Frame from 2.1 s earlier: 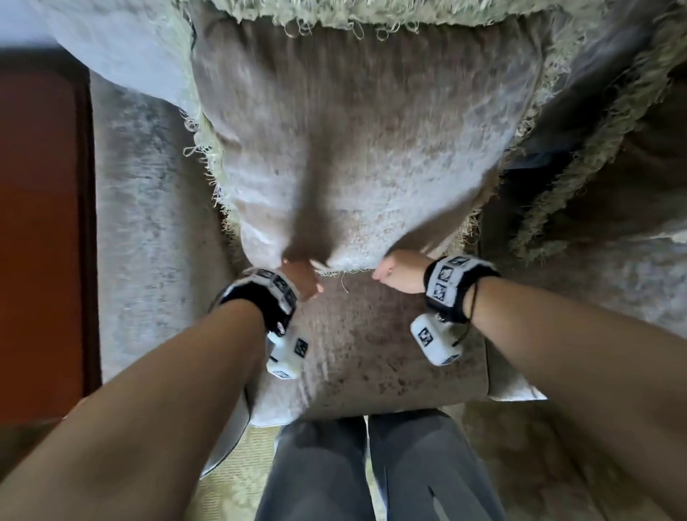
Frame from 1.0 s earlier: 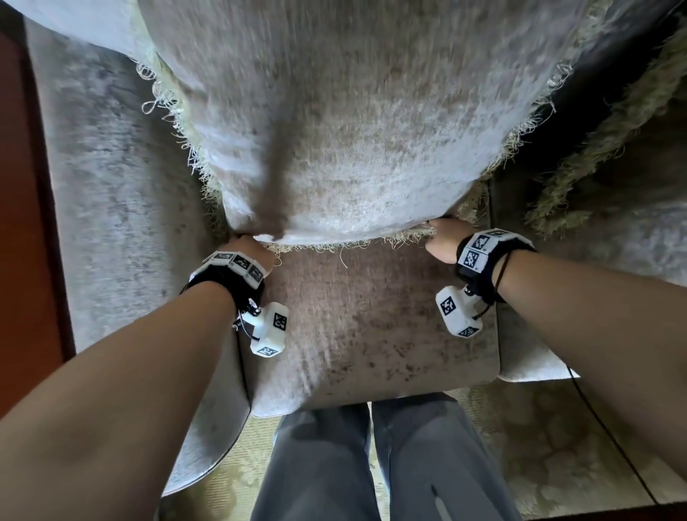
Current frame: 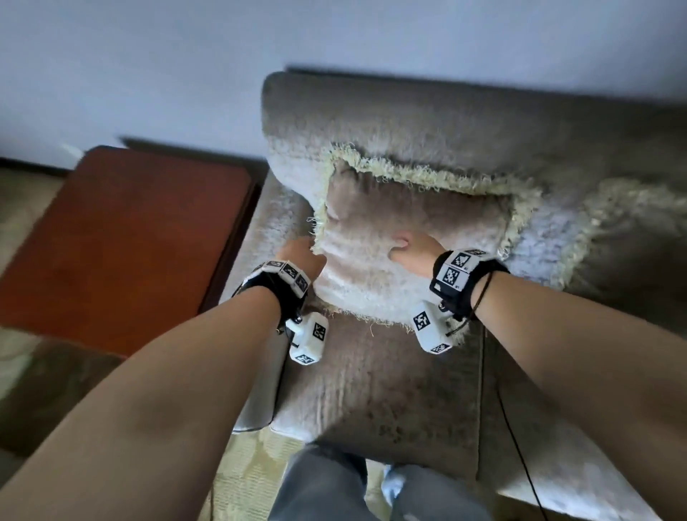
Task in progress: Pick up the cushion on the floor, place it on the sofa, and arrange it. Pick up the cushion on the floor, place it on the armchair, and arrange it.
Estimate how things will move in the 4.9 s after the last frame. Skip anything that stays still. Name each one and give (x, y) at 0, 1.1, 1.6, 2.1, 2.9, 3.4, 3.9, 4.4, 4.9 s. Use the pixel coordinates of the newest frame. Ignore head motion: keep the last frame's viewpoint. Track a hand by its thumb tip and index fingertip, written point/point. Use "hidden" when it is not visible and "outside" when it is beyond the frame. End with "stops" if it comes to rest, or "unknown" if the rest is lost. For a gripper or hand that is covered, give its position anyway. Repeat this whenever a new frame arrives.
left hand: (318, 259)/(314, 249) outside outside unknown
right hand: (390, 251)/(392, 234) outside outside unknown

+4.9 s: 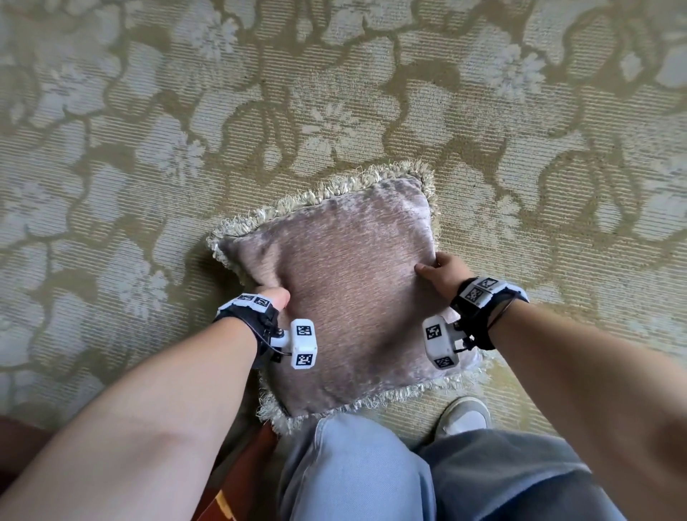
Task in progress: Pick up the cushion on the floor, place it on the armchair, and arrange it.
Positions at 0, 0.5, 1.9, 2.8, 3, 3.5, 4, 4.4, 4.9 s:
fringed taupe cushion: (349, 292) (369, 261) hidden hidden hidden hidden hidden hidden outside
left hand: (287, 302)/(278, 303) (260, 277)/(237, 270) unknown
right hand: (415, 266)/(422, 270) (503, 263)/(498, 254) unknown

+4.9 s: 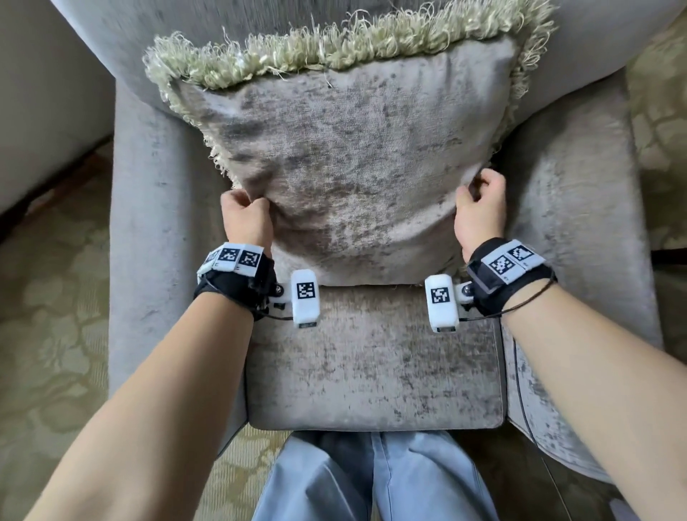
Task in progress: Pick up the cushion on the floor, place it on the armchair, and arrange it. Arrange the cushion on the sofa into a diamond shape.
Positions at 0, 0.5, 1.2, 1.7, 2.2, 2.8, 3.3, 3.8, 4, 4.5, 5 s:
fringed taupe cushion: (360, 163) (348, 157) (353, 164) (352, 162) (357, 159) (354, 159) (359, 162) (357, 167) (354, 169) (380, 178) (380, 178)
left hand: (269, 202)/(256, 193) (316, 183)/(294, 119) (271, 232)/(278, 242) (286, 222)/(301, 227) (327, 285)/(336, 276) (255, 220)/(256, 222) (230, 121)/(227, 119) (229, 126)/(222, 141) (250, 148)/(225, 154) (437, 112)/(378, 80) unknown
right hand: (461, 187)/(473, 173) (370, 172)/(380, 115) (425, 235)/(426, 242) (414, 229)/(414, 243) (381, 288)/(371, 277) (460, 229)/(462, 233) (492, 106)/(491, 113) (491, 117)/(499, 120) (490, 125)/(510, 129) (653, 144)/(652, 147) unknown

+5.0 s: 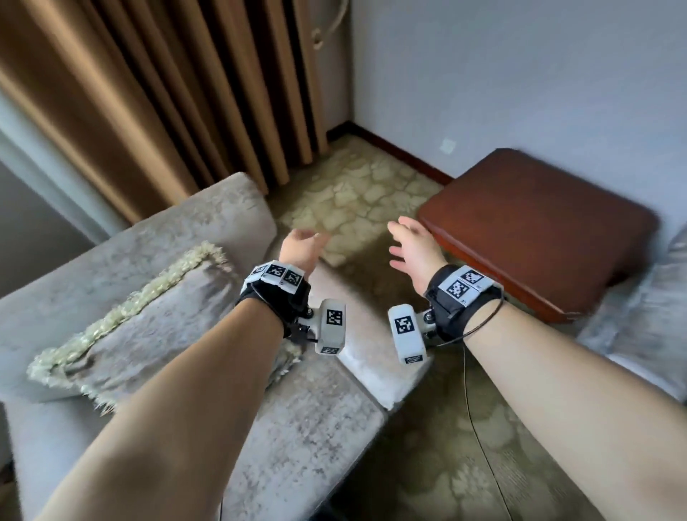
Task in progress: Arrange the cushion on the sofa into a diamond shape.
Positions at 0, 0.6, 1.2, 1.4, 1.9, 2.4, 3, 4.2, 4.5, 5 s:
left hand: (327, 233)/(315, 234) outside outside outside outside unknown
right hand: (390, 224)/(398, 218) outside outside outside unknown

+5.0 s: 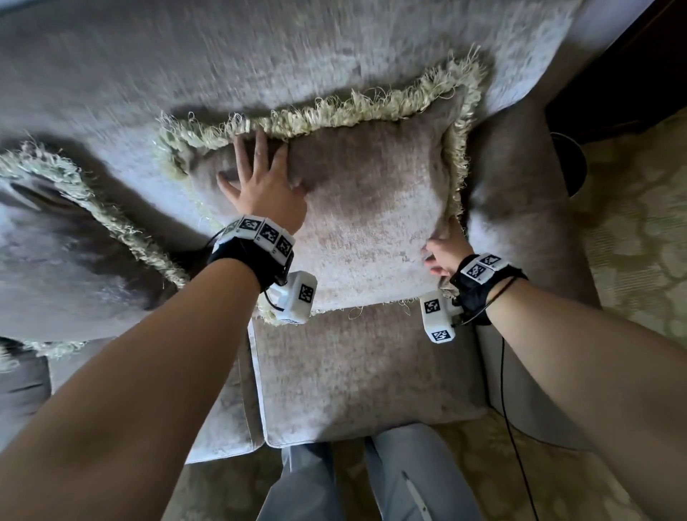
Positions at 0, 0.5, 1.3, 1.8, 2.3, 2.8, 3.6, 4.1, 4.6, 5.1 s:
fringed taupe cushion: (343, 209) (342, 213) (319, 160) (327, 161) (333, 183) (324, 188) (316, 203) stops
fringed taupe cushion: (70, 258) (70, 258) (70, 258) (70, 258) (70, 258) (70, 258) (70, 258) (70, 258) (46, 254) (50, 258)
left hand: (301, 184)/(286, 144) (287, 185)/(276, 179) (204, 219)/(202, 211) (214, 211)/(214, 203) (220, 231)/(225, 218) (215, 240)/(206, 227) outside outside outside outside
right hand: (426, 245)/(440, 221) (423, 246)/(423, 239) (449, 137)/(440, 134) (452, 128)/(446, 126) (452, 160)/(446, 157) (421, 165)/(423, 161) (139, 271)/(159, 233) (82, 308)/(118, 276) (99, 293)/(117, 284) (115, 285)/(111, 286)

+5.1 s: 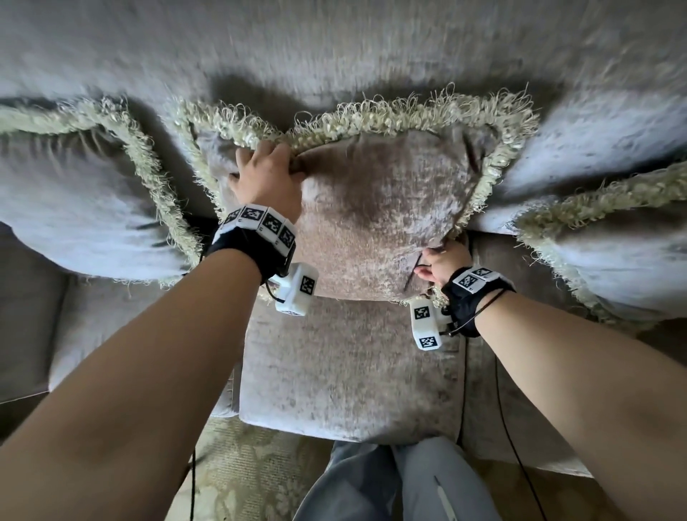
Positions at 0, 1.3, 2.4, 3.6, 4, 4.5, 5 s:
fringed taupe cushion: (349, 204) (361, 176) (348, 181) (364, 188) stops
left hand: (300, 171)/(291, 161) (238, 188)/(239, 180) (228, 198)/(209, 168) outside outside outside outside
right hand: (422, 251)/(423, 251) (470, 183)/(461, 185) (436, 169)/(446, 157) (108, 243)/(100, 242) (95, 265)/(112, 250) (123, 245)/(115, 238) (137, 245)/(164, 236)

